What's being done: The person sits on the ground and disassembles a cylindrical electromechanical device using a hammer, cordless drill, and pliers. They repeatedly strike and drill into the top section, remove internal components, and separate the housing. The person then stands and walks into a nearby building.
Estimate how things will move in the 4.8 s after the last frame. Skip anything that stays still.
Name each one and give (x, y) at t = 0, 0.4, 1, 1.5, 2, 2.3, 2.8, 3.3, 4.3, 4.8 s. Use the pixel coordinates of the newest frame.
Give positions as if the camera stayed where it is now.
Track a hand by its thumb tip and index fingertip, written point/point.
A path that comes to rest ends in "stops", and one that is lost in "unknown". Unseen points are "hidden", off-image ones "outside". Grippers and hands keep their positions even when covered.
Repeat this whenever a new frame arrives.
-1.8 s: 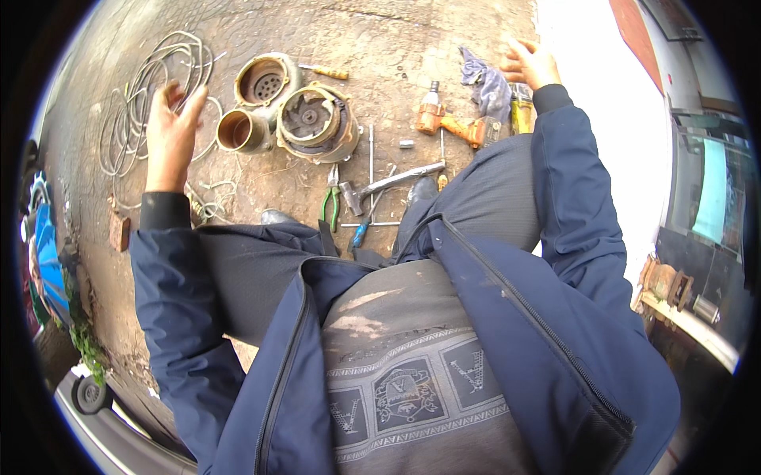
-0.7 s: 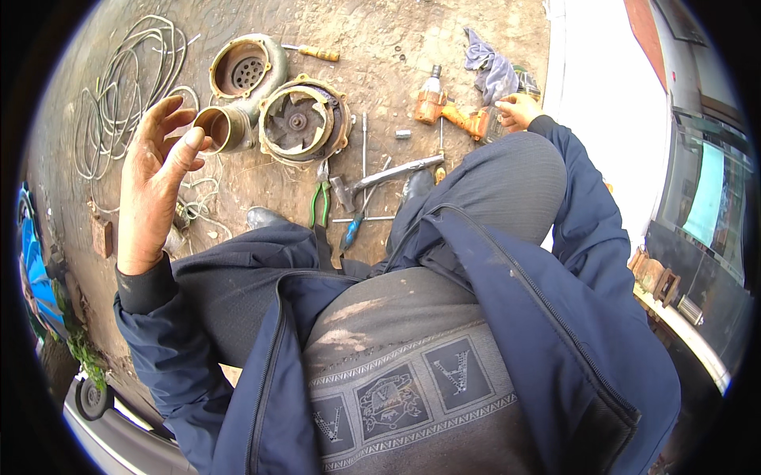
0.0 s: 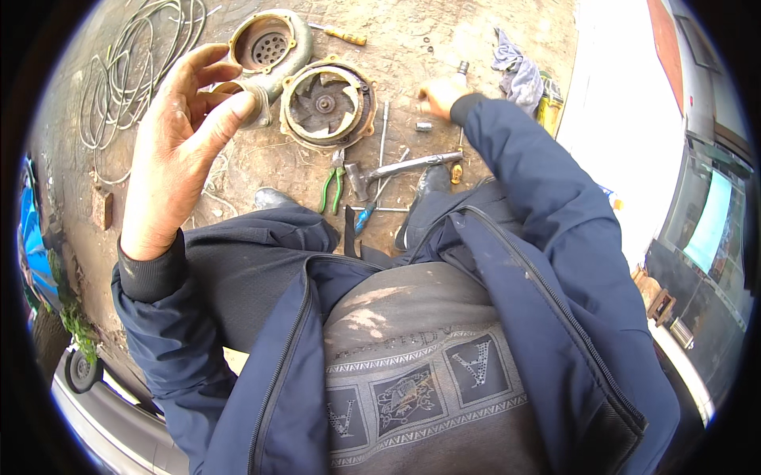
orange cordless impact wrench: (457, 88) (457, 88) (457, 88) (458, 105) (488, 96) (488, 272) (558, 312) (616, 422) (611, 424) (545, 84)
dark metal wrench socket: (463, 68) (463, 68) (463, 68) (461, 71) (428, 58) (288, 52) hidden hidden hidden (231, 151)
left hand: (240, 97)/(229, 48) (222, 94)/(207, 47) (223, 98)/(206, 53) (217, 83)/(209, 43) (311, 138)/(310, 36) (387, 228)/(453, 185) unknown
right hand: (421, 105)/(424, 98) (419, 108)/(423, 101) (454, 77)/(470, 72) (461, 128)/(476, 95) (461, 108)/(462, 85) (434, 227)/(439, 198) (495, 249)/(491, 240) (586, 294)/(584, 264) (506, 291)/(545, 244) (523, 86)/(508, 83)

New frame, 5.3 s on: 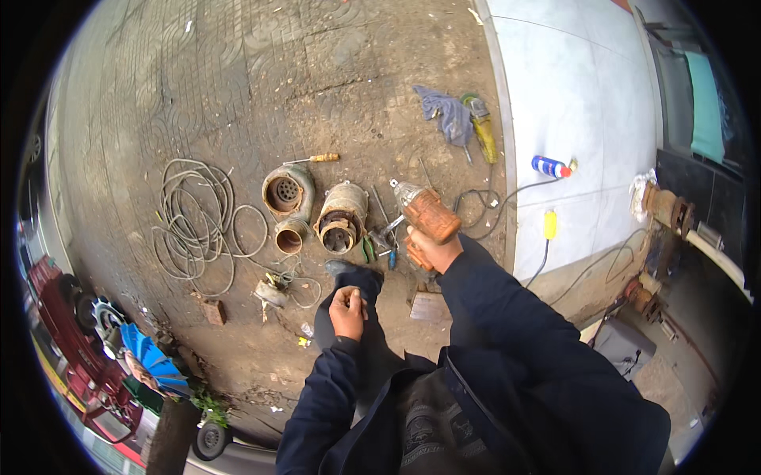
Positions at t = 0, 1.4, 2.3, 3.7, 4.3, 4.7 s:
orange cordless impact wrench: (426, 221) (639, 137) (673, 33) hidden hidden hidden
right hand: (408, 230)/(410, 212) (641, 140)/(632, 149) (666, 20)/(664, 25) unknown

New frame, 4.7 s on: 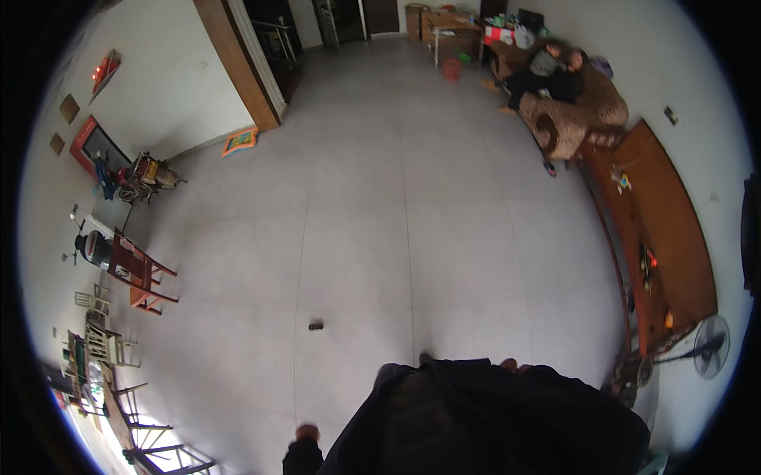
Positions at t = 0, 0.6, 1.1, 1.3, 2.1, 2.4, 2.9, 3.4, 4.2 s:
orange cordless impact wrench: (509, 365) (435, 230) (385, 127) (372, 110) (356, 64) (352, 58) (344, 46) (337, 36) (304, 32)
left hand: (320, 430)/(316, 432) (263, 216)/(264, 214) (263, 198)/(263, 203) (264, 171)/(264, 176) (278, 95)/(278, 98) (285, 78)/(285, 80) (274, 56)/(272, 57) (260, 30)/(258, 32) (240, 31)/(237, 33)
right hand: (510, 382)/(512, 378) (427, 238)/(431, 237) (383, 132)/(388, 134) (369, 115)/(374, 116) (354, 66)/(358, 67) (348, 60)/(352, 62) (346, 50)/(350, 51) (336, 38)/(338, 38) (305, 32)/(307, 33)

